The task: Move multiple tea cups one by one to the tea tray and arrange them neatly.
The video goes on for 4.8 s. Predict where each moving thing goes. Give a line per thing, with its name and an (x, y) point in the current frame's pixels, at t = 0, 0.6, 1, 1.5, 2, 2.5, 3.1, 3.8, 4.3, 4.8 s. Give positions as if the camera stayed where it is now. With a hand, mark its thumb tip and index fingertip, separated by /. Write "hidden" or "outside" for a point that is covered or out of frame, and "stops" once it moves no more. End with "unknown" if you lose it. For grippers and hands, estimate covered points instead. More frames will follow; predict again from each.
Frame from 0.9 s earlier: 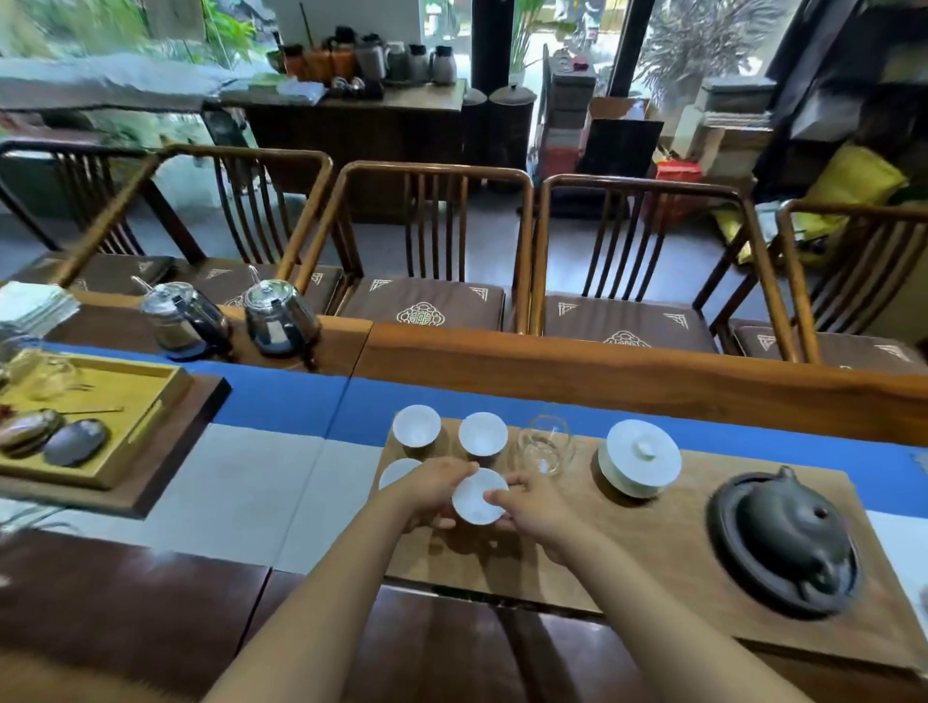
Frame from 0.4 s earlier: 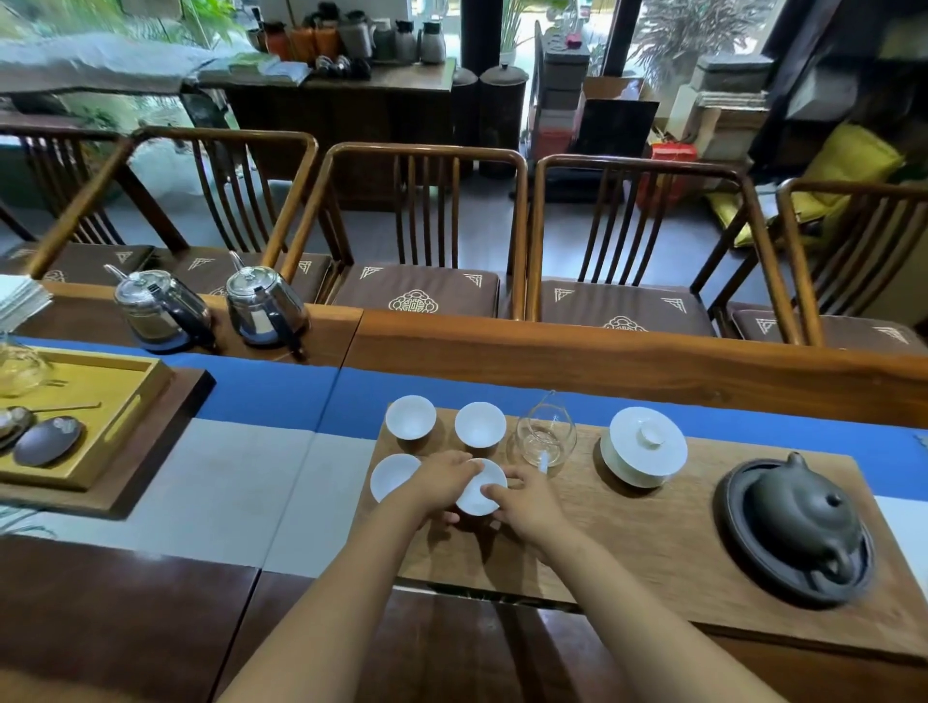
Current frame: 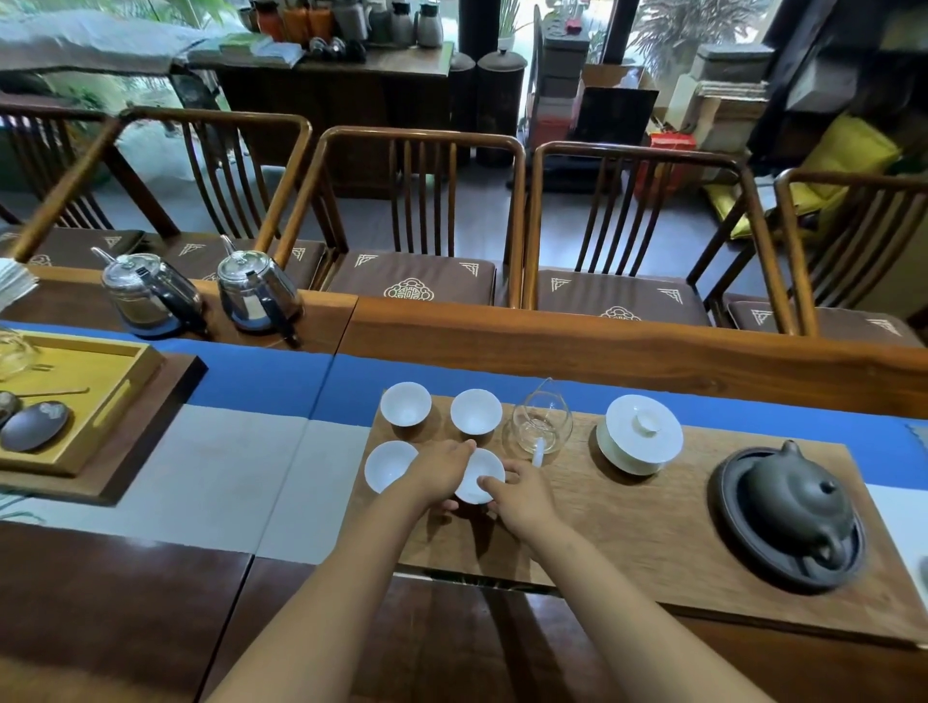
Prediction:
small white tea cup: hidden outside outside outside outside outside (867, 425) (566, 481) (569, 508) (575, 505)
left hand: (471, 442)/(467, 451) (458, 418)/(458, 434) (775, 405)/(757, 424) outside outside/(923, 540) outside (878, 420)/(841, 415) (561, 478)/(547, 472) (569, 505)/(552, 497) (575, 504)/(554, 491)
right hand: (479, 479)/(486, 468) (518, 502)/(536, 508) (804, 478)/(795, 499) outside outside outside (909, 425)/(903, 425) (588, 481)/(585, 478) (588, 507)/(586, 503) (597, 505)/(597, 498)

